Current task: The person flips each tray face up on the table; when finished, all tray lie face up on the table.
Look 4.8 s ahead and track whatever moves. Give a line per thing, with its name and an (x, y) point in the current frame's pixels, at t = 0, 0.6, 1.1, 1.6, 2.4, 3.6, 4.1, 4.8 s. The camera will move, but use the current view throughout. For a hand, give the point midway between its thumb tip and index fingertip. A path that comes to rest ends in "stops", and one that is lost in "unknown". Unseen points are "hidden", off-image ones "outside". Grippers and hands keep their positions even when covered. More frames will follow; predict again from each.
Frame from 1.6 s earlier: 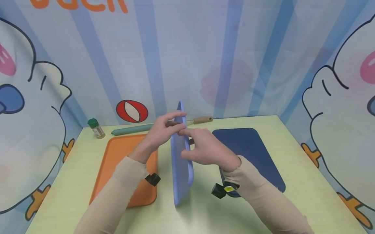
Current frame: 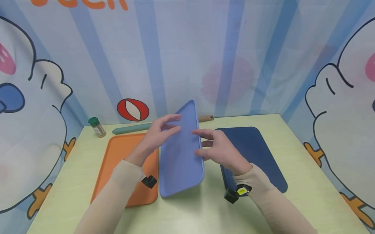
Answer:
light blue tray: (181, 153) (183, 150) (185, 147) (188, 146) (190, 146) (191, 155) (189, 158) (189, 159)
left hand: (181, 121) (166, 133) (163, 142) (165, 147) (164, 147) (167, 154) stops
right hand: (192, 140) (200, 138) (205, 136) (209, 136) (213, 142) (214, 154) (213, 155) (212, 156)

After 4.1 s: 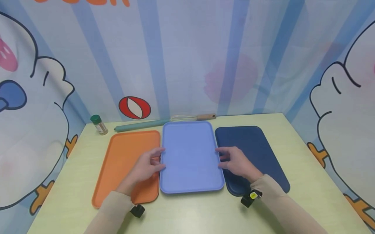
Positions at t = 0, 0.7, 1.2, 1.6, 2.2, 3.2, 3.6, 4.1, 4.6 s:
left hand: (167, 154) (168, 155) (170, 154) (171, 155) (173, 155) (176, 152) (187, 151) (203, 151) (216, 151)
right hand: (214, 154) (214, 155) (213, 155) (212, 154) (211, 153) (215, 151) (224, 150) (237, 149) (252, 149)

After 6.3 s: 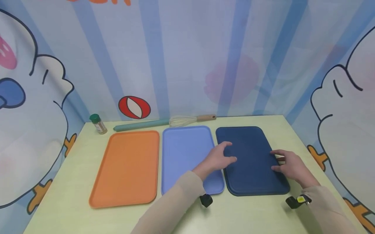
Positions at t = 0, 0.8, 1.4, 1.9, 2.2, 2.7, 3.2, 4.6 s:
dark navy tray: (250, 159) (250, 159) (250, 159) (250, 157) (250, 157) (250, 154) (250, 154) (250, 150)
left hand: (230, 147) (233, 146) (235, 144) (234, 144) (231, 143) (228, 139) (226, 138) (226, 135)
right hand: (264, 158) (265, 159) (265, 159) (264, 158) (264, 157) (264, 156) (258, 155) (234, 151)

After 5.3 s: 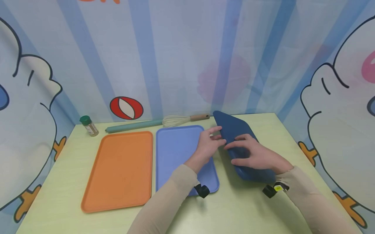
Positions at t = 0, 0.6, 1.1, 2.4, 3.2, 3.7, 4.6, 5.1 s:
dark navy tray: (243, 147) (242, 145) (243, 145) (243, 144) (245, 146) (247, 146) (252, 144) (256, 142)
left hand: (221, 132) (223, 129) (224, 128) (228, 122) (232, 118) (231, 119) (225, 130) (223, 134)
right hand: (225, 152) (224, 155) (226, 153) (229, 144) (233, 141) (240, 137) (264, 130) (271, 131)

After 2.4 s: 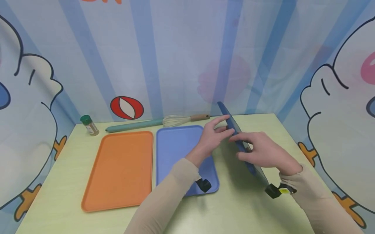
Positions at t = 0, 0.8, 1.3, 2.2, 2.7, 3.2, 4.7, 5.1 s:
dark navy tray: (243, 144) (245, 146) (247, 146) (252, 144) (256, 142) (256, 141) (248, 143) (246, 145)
left hand: (228, 122) (232, 118) (231, 119) (226, 130) (223, 134) (222, 139) (219, 144) (218, 147)
right hand: (229, 144) (233, 141) (240, 137) (264, 131) (271, 131) (274, 131) (265, 144) (263, 146)

